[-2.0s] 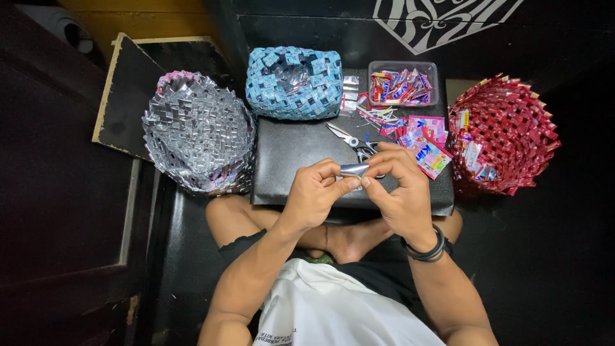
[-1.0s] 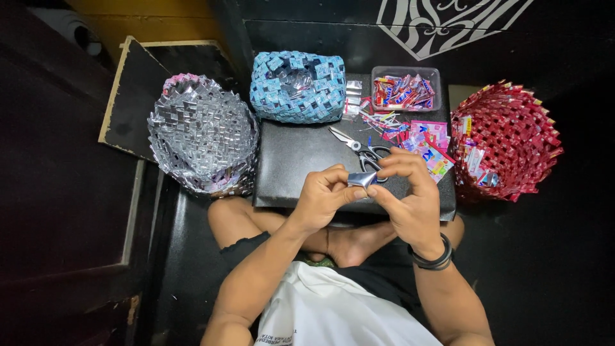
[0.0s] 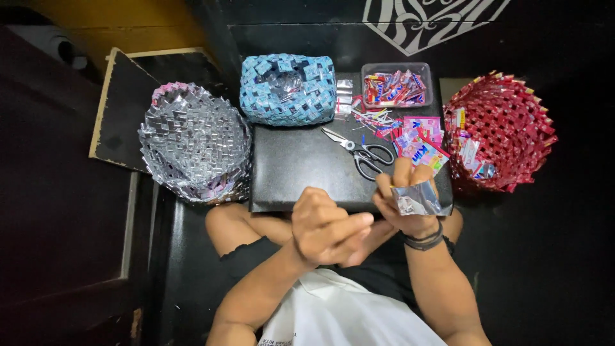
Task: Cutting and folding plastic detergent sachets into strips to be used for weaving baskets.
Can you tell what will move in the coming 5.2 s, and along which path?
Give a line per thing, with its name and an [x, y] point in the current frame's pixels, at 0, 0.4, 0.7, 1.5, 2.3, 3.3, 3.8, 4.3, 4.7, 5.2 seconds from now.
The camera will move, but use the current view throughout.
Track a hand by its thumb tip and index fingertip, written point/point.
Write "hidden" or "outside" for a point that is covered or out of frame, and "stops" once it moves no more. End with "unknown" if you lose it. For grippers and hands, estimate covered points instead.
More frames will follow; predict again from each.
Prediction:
silver foil sachet piece: [417, 200] [403, 203] [400, 203] [372, 198] [361, 169] [358, 170] [352, 164] [355, 164] [353, 165] [349, 164]
left hand: [366, 224]/[374, 216] [400, 212]/[389, 184] [389, 204]/[390, 189] [362, 196]/[358, 193] [350, 170]/[350, 162] [349, 172]/[349, 162] [341, 163]/[339, 154] [347, 164]/[344, 157] stops
right hand: [429, 199]/[419, 193] [392, 206]/[403, 195] [390, 200]/[397, 193] [387, 194]/[387, 198] [366, 173]/[368, 152] [361, 172]/[360, 157] [361, 166]/[362, 148] [359, 166]/[360, 151] [356, 167]/[357, 156] [356, 166]/[358, 158]

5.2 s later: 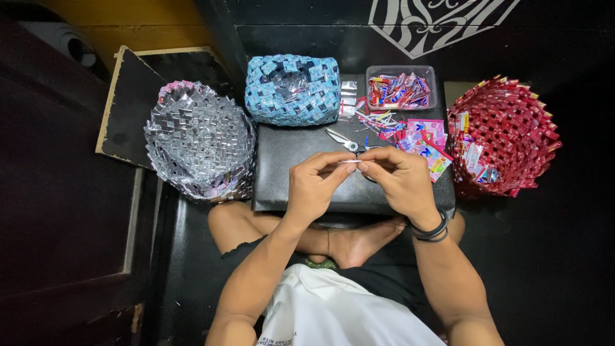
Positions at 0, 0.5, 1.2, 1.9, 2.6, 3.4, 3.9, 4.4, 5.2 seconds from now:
left hand: [353, 165]/[353, 155] [355, 166]/[354, 159] [347, 161]/[348, 162] [354, 164]/[345, 150] [347, 163]/[350, 160] [345, 169]/[349, 168] stops
right hand: [360, 166]/[361, 158] [359, 167]/[361, 161] [371, 159]/[366, 156] [385, 155]/[381, 154] [353, 167]/[356, 156] [365, 162]/[367, 166] [356, 164]/[354, 165] [368, 162]/[370, 169] [360, 164]/[361, 171]

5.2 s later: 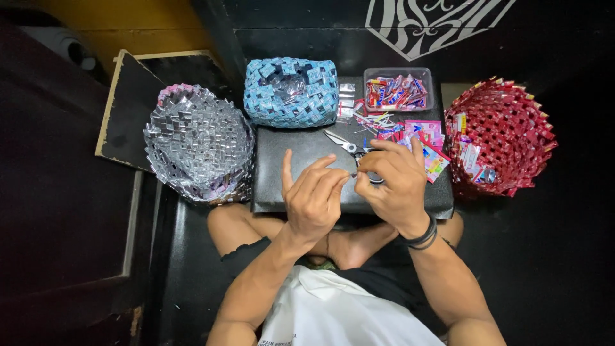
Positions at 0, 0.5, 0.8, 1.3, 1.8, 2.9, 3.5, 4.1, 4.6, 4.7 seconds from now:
silver foil sachet piece: [352, 175] [345, 161] [350, 165] [346, 162] [345, 169] [343, 172] [345, 176] [348, 183] [352, 188] [353, 190]
left hand: [346, 172]/[347, 174] [339, 165]/[341, 167] [334, 161]/[334, 157] [340, 168]/[337, 159] [347, 168]/[345, 159] [341, 165]/[339, 163] [347, 169]/[347, 171] [350, 176]/[350, 177] [353, 179]/[353, 183] [353, 181]/[352, 183]
right hand: [357, 166]/[359, 172] [362, 162]/[355, 166] [363, 167]/[364, 148] [360, 162]/[360, 159] [349, 168]/[349, 165] [349, 164]/[351, 168] [348, 171]/[352, 173] [357, 173]/[357, 174] [364, 176]/[360, 181] [365, 178]/[360, 183]

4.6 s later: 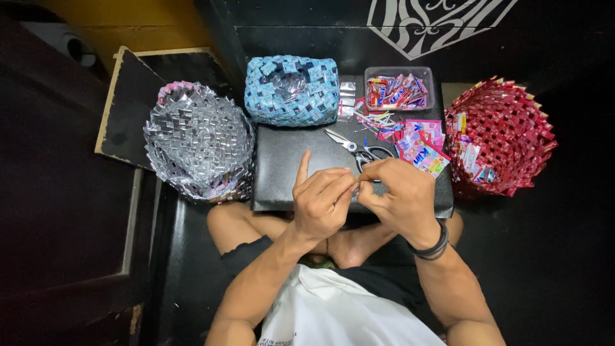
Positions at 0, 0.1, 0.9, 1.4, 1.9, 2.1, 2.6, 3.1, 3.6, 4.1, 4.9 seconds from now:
silver foil sachet piece: [354, 187] [355, 190] [365, 180] [350, 174] [347, 178] [347, 182] [351, 185] [347, 167] [349, 162] stops
left hand: [355, 178]/[355, 182] [355, 180]/[354, 183] [357, 187]/[366, 179] [347, 177]/[350, 171] [351, 178]/[353, 170] [351, 175]/[353, 175] [350, 175]/[352, 178] [348, 170]/[341, 164] [350, 167]/[348, 162] [352, 172]/[351, 162] [350, 171]/[350, 167]
right hand: [366, 175]/[362, 180] [367, 177]/[362, 183] [368, 167]/[370, 154] [352, 179]/[352, 166] [359, 178]/[359, 171] [361, 177]/[360, 172] [365, 173]/[360, 171] [360, 156]/[358, 156] [359, 158]/[358, 155] [359, 166]/[358, 163] [357, 166]/[359, 168]

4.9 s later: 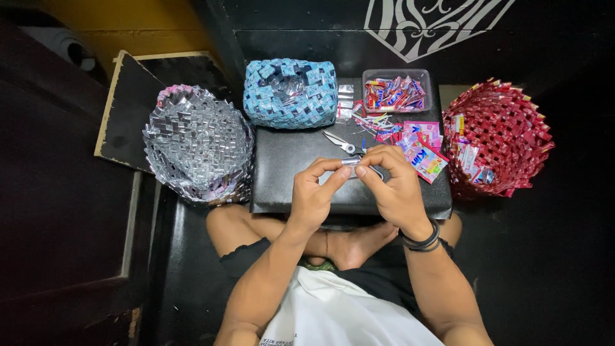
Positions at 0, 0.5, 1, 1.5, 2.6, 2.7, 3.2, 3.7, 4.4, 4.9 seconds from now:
left hand: [349, 172]/[349, 168] [351, 173]/[355, 171] [352, 177]/[351, 175] [356, 182]/[353, 179] [354, 174]/[351, 167] [353, 173]/[349, 168] [353, 175]/[351, 175] [346, 173]/[350, 166] [352, 176]/[350, 170] [352, 176]/[350, 174]
right hand: [357, 167]/[358, 169] [361, 170]/[362, 173] [359, 177]/[364, 179] [359, 181]/[366, 182] [356, 177]/[360, 171] [356, 175]/[361, 172] [356, 173]/[359, 175] [355, 175]/[358, 173] [356, 176]/[360, 175] [357, 176]/[363, 176]

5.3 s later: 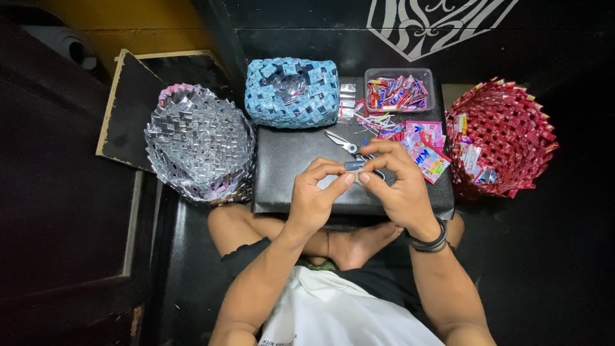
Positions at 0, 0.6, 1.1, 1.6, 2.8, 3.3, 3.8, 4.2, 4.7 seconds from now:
silver foil sachet piece: [354, 168] [355, 170] [356, 169] [355, 171] [354, 164] [357, 162] [358, 171] [357, 173] [367, 203]
left hand: [353, 178]/[352, 173] [352, 178]/[355, 177] [352, 177]/[352, 180] [353, 180]/[352, 181] [354, 176]/[353, 175] [356, 179]/[353, 171] [350, 181]/[348, 158] [349, 181]/[346, 159] [346, 197]/[341, 173]
right hand: [359, 175]/[363, 175] [360, 175]/[363, 175] [359, 178]/[364, 178] [358, 180]/[365, 179] [356, 177]/[362, 174] [364, 171]/[364, 171] [365, 178]/[366, 183] [365, 182]/[366, 184] [391, 200]/[385, 207]

